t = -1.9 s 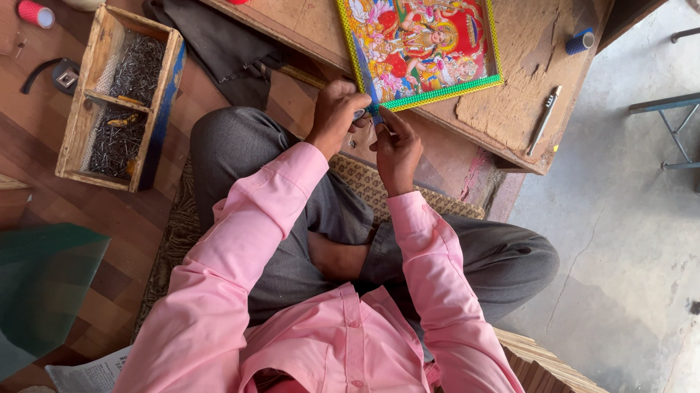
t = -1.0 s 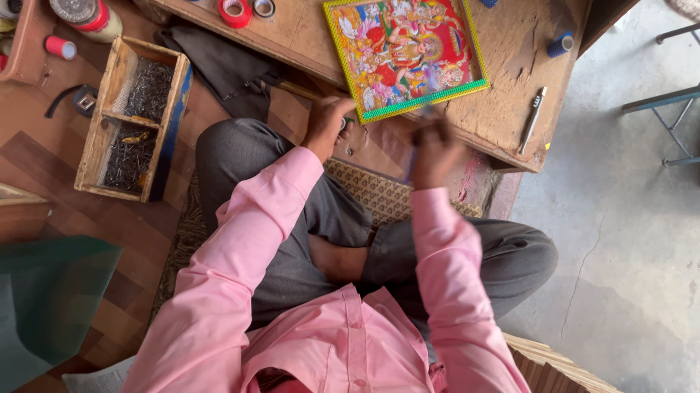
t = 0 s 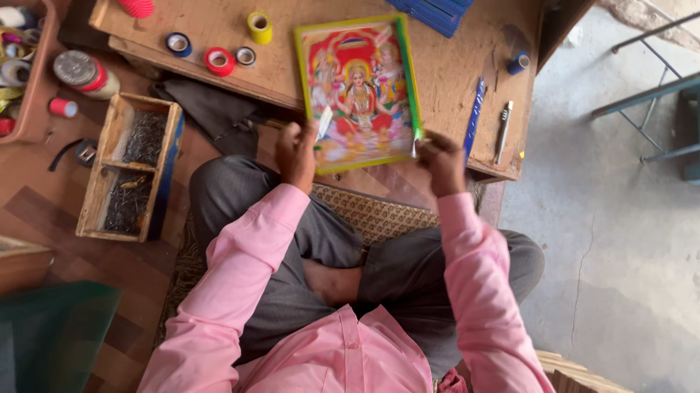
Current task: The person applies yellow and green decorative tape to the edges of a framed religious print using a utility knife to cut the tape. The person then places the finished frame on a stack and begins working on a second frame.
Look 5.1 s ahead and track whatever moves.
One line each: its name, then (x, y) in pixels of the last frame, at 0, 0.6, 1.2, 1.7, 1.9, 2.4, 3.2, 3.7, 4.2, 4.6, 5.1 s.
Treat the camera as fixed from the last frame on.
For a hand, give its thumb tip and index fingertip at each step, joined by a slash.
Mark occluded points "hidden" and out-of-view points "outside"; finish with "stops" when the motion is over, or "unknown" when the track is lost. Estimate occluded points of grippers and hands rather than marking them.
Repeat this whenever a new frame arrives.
small green tape roll: hidden (355, 155) (363, 170) (337, 159) (337, 159) (336, 160) (337, 161) hidden hidden hidden hidden
left hand: (311, 119)/(308, 125) (367, 161)/(351, 116) (379, 184)/(368, 135) (357, 155)/(341, 164) (354, 159)/(337, 171) (353, 160)/(344, 158) (354, 159)/(346, 163) (354, 159)/(345, 159) (353, 157)/(337, 147) (354, 158)/(345, 153) (355, 150)/(344, 148)
right hand: (416, 141)/(420, 127) (401, 158)/(395, 152) (384, 164)/(381, 165) (435, 127)/(435, 127) (439, 122)/(438, 126) (437, 124)/(436, 127) (442, 122)/(442, 119) (435, 122)/(436, 122) (437, 120)/(438, 123) (363, 154)/(414, 140) (471, 136)/(483, 137)

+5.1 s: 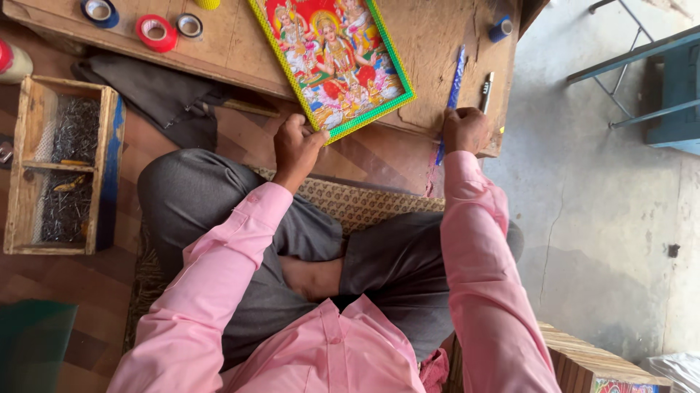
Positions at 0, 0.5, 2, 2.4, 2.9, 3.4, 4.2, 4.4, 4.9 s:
small green tape roll: hidden hidden hidden (327, 160) (294, 128) (335, 148) (306, 134) hidden hidden
long blue-wrapped cutting blade: (453, 100) (413, 89) (451, 95) (456, 69) stops
left hand: (326, 132)/(314, 129) (325, 128)/(317, 127) (330, 131)/(321, 143) (341, 129)/(338, 146) (290, 101)/(296, 103) (355, 163)/(336, 102) (328, 132)/(310, 138) (307, 123)/(290, 133) (305, 124)/(289, 138)
right hand: (449, 110)/(461, 110) (412, 116)/(420, 95) (455, 98)/(467, 90) (363, 135)/(373, 123) (423, 80)/(427, 73) (365, 137)/(355, 131) (396, 108)/(396, 107) (434, 82)/(435, 85) (427, 85)/(428, 87)

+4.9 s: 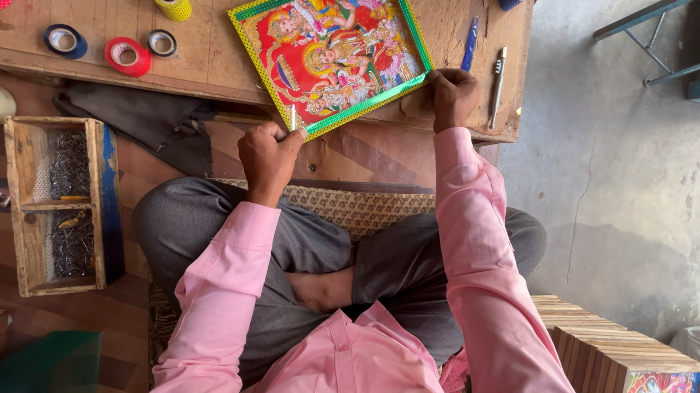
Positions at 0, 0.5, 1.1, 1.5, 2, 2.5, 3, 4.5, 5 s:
long blue-wrapped cutting blade: (468, 55) (468, 55) (468, 55) (468, 55) (468, 55) (468, 55) (468, 55) (284, 127) (282, 129)
left hand: (303, 131)/(287, 147) (304, 132)/(288, 148) (303, 131)/(284, 129) (302, 128)/(284, 126) (302, 128)/(284, 125) (300, 128)/(279, 109) (305, 127)/(284, 109) (311, 130)/(307, 126) (310, 129)/(308, 127)
right hand: (433, 70)/(434, 72) (433, 70)/(434, 72) (426, 70)/(439, 62) (436, 66)/(438, 63) (435, 67)/(438, 64) (409, 75)/(443, 68) (381, 104)/(411, 90) (332, 145)/(326, 126) (331, 146)/(326, 127)

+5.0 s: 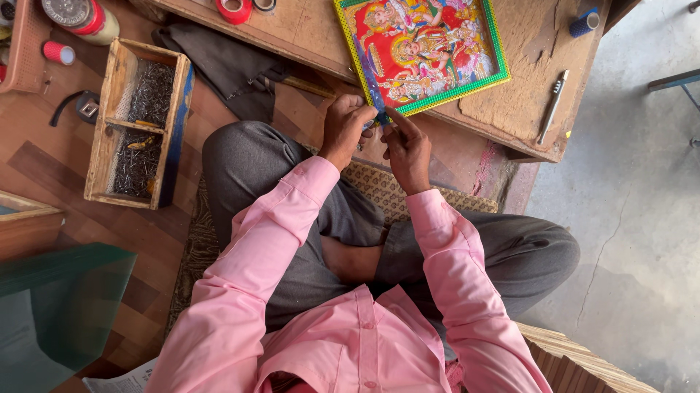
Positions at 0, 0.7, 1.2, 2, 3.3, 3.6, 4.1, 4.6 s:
yellow and green edged framed print: (421, 46) (421, 46) (432, 51) (409, 34) (420, 39) stops
small green tape roll: (369, 124) (352, 119) (375, 140) (369, 134) hidden hidden (361, 117) (362, 118)
long blue-wrapped cutting blade: (371, 85) (509, 91) (533, 94) stops
left hand: (373, 107)/(370, 106) (356, 100)/(359, 104) (390, 121)/(387, 129) (377, 106)/(375, 107) (401, 131)/(384, 133) (383, 116)/(360, 127) (380, 115)/(374, 112) (381, 115)/(376, 112)
right hand: (388, 129)/(386, 110) (496, 106)/(505, 97) (408, 127)/(409, 121) (472, 85)/(481, 77) (437, 118)/(434, 119) (484, 92)/(483, 94) (479, 98)/(476, 101) (479, 98)/(477, 100)

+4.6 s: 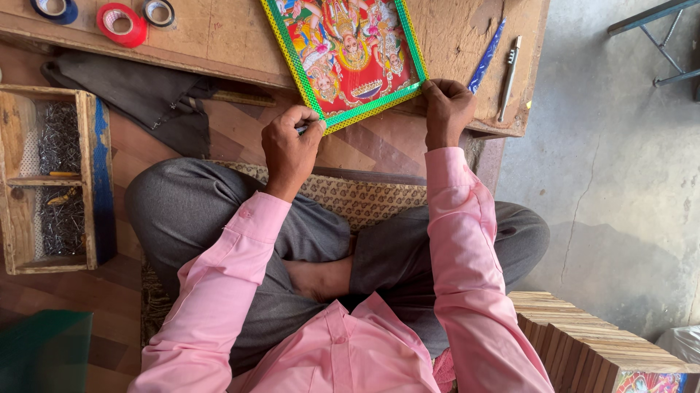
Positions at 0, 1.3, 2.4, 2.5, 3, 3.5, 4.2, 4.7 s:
long blue-wrapped cutting blade: (481, 68) (481, 68) (481, 68) (481, 68) (468, 89) (358, 96) (301, 97) (301, 95)
left hand: (322, 120)/(316, 118) (323, 120)/(312, 122) (323, 119)/(316, 120) (323, 119)/(317, 119) (325, 114)/(315, 114) (315, 118)/(314, 127) stops
right hand: (428, 81)/(427, 82) (427, 76)/(428, 76) (333, 114)/(401, 97) (335, 116)/(396, 96) (453, 99)/(468, 100) (372, 128)/(372, 111) (335, 141)/(333, 112) (333, 140)/(331, 111)

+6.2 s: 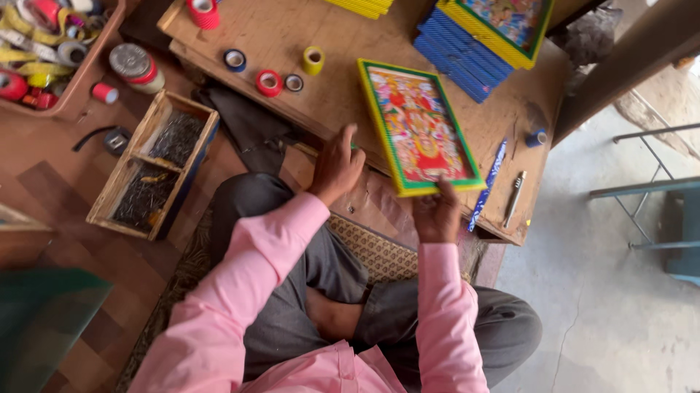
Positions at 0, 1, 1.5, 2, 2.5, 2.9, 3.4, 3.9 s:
yellow and green edged framed print: (421, 128) outside outside (508, 4) stops
small green tape roll: (353, 145) hidden hidden hidden (319, 103) stops
bare wooden framed print: hidden hidden outside outside outside (661, 320) (605, 306) (465, 173)
left hand: (359, 147)/(354, 125) (331, 105)/(337, 69) unknown
right hand: (443, 178)/(441, 169) (505, 21)/(501, 20) (563, 352)/(576, 355) outside outside (619, 375)/(602, 363) (601, 348)/(589, 337) (475, 212)/(474, 194)

